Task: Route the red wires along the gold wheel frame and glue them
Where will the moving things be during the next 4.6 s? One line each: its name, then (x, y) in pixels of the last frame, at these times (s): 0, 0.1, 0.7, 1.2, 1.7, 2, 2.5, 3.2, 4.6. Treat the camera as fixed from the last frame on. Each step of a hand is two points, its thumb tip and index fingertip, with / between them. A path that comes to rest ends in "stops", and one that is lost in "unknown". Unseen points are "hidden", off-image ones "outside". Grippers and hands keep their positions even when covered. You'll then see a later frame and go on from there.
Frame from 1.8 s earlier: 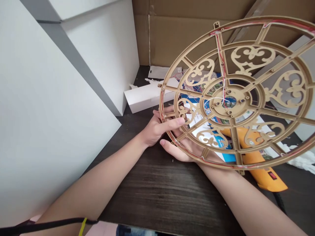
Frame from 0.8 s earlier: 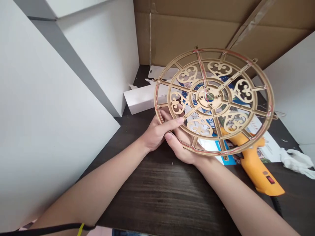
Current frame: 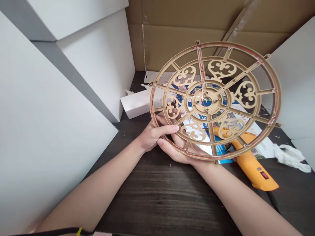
right hand: (159, 140)/(162, 111) (158, 142)/(160, 112) (159, 141)/(158, 113) (158, 140)/(156, 112) (157, 140)/(157, 110) (155, 142)/(155, 112) (156, 144)/(154, 117) stops

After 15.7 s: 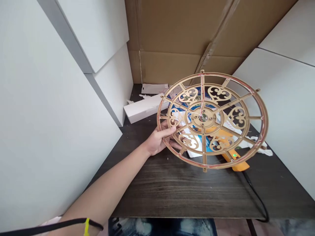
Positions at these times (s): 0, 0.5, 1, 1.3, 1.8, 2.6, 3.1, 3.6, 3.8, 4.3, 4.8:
gold wheel frame with red wires: (204, 118) (199, 113) (195, 116) (192, 109) (183, 91) (185, 92) (187, 90) (183, 88) (184, 89) (184, 92) (183, 91)
left hand: (177, 128)/(181, 126) (173, 126)/(177, 123) (174, 126)/(178, 120) (169, 122)/(171, 120) (156, 110)/(165, 107) (178, 120)/(180, 115) (180, 121)/(181, 112) (174, 119)/(177, 112) (175, 121)/(176, 113) (174, 120)/(178, 112) (178, 122)/(177, 110)

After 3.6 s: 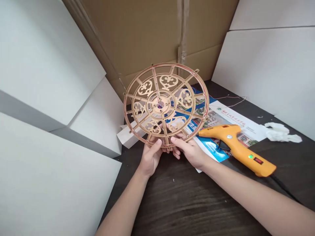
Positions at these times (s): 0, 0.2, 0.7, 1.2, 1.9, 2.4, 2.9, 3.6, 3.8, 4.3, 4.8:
gold wheel frame with red wires: (161, 104) (162, 105) (164, 107) (162, 107) (159, 111) (158, 111) (158, 111) (158, 112) (159, 113) (161, 109) (173, 101)
left hand: (162, 139)/(165, 129) (164, 141)/(165, 130) (163, 140)/(165, 129) (166, 142)/(164, 127) (164, 142)/(161, 130) (159, 139)/(160, 129) (164, 141)/(160, 128) (164, 140)/(160, 130) (164, 140)/(161, 132) (166, 144)/(167, 137) (151, 136)/(146, 138)
right hand: (170, 139)/(168, 143) (167, 142)/(169, 149) (173, 131)/(166, 137) (169, 135)/(167, 144) (165, 140)/(171, 150) (165, 140)/(171, 151) (166, 140)/(163, 144) (165, 140)/(166, 145) (164, 141)/(165, 143) (166, 140)/(170, 153) (169, 135)/(167, 142)

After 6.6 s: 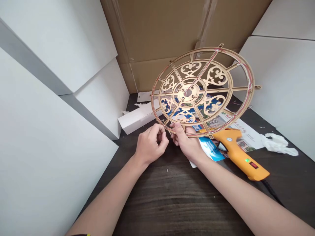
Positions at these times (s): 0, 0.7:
left hand: (164, 135)/(163, 137) (171, 139)/(171, 142)

